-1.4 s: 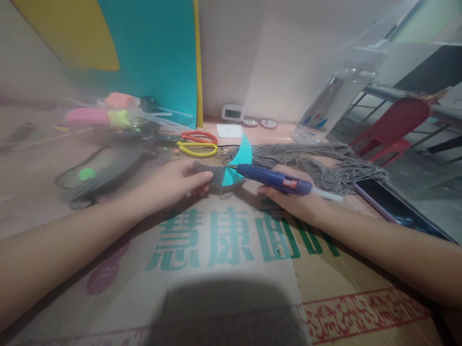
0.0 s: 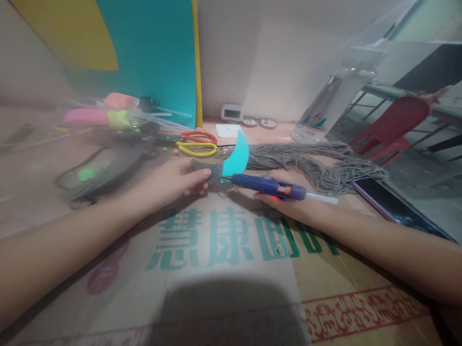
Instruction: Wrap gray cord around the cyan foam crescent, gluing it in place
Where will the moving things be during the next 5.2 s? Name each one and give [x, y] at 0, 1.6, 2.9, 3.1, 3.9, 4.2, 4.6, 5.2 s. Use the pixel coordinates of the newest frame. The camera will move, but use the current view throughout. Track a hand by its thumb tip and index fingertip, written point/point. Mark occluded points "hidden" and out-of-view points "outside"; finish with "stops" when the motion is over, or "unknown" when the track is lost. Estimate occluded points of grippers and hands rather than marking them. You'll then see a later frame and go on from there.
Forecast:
cyan foam crescent partly wrapped in cord: [232, 166] [235, 175] [231, 170] [228, 154] [223, 157] [225, 161] [238, 189] [241, 195]
blue hot glue gun: [271, 187] [263, 108] [252, 121] stops
left hand: [211, 172]/[204, 184] [214, 177]/[205, 188] [211, 173]/[203, 184] [209, 168]/[200, 178] [212, 168]/[203, 177] [214, 175]/[202, 182] [222, 195]/[212, 201] [225, 199]/[215, 206]
right hand: [253, 195]/[261, 195] [258, 118]/[260, 116] unknown

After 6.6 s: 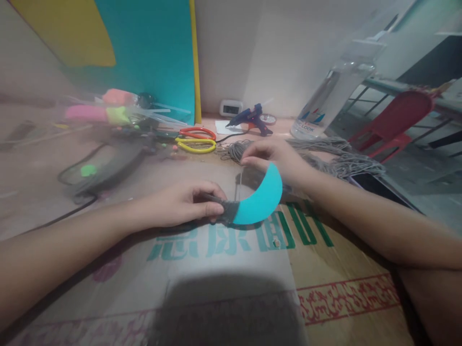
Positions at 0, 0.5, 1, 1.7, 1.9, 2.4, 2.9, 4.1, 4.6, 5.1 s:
cyan foam crescent partly wrapped in cord: [250, 210] [235, 168] [229, 175] [227, 177] [227, 178] [229, 170] [230, 170] [229, 170] [230, 170] [227, 173]
gray cord bundle: [323, 157] [314, 160] stops
left hand: [227, 207]/[221, 211] [221, 180]/[214, 187] [213, 170]/[219, 162] [214, 175]/[210, 183] [213, 172]/[209, 178] [219, 181]/[213, 187] [217, 187]/[221, 175] [216, 184]/[213, 170] [219, 181]/[217, 173] [219, 184]/[207, 195]
right hand: [242, 161]/[243, 162] [240, 164]/[244, 178] [234, 175]/[242, 187] [232, 178]/[242, 191] [232, 177]/[244, 190] [234, 174]/[243, 187] [233, 174]/[242, 188] [231, 179]/[241, 191] [231, 179]/[241, 195] [228, 183]/[239, 199]

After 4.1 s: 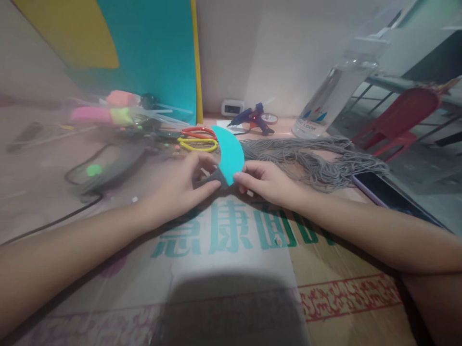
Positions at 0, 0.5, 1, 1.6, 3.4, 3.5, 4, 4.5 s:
left hand: [218, 183]/[215, 169] [221, 180]/[218, 172] [221, 183]/[209, 194] [216, 170]/[220, 169] unknown

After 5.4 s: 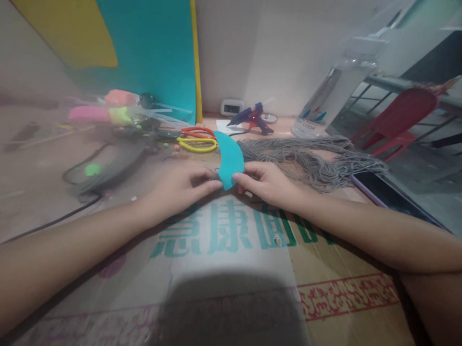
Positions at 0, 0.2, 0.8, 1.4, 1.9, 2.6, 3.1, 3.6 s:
cyan foam crescent partly wrapped in cord: [229, 172] [231, 173] [218, 188] [214, 182] [212, 185] [207, 182] [195, 213] [195, 213]
gray cord bundle: [314, 158] [314, 158] [314, 159] [313, 157] [282, 152] [322, 159] [315, 161] [305, 163]
left hand: [222, 183]/[217, 190] [222, 185]/[216, 187] [211, 167]/[197, 183] [206, 159]/[193, 176] [205, 160]/[192, 177] [199, 159]/[188, 174] unknown
right hand: [232, 178]/[241, 192] [234, 179]/[236, 180] [243, 185]/[233, 187] [238, 185]/[236, 185] [286, 166]/[296, 170] [408, 25]/[373, 61] [301, 126]/[286, 134] [312, 145]/[303, 145]

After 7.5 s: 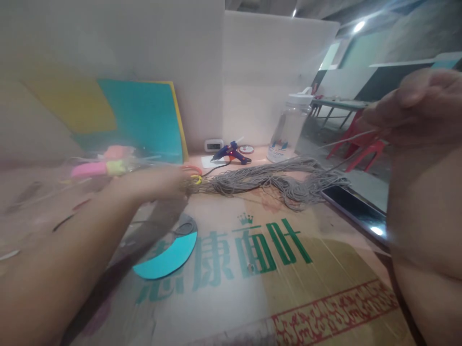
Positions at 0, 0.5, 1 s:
gray cord bundle: [285, 181] [285, 183] [277, 174]
right hand: [426, 72]/[433, 104] [371, 148]/[347, 155] [251, 203]/[247, 201]

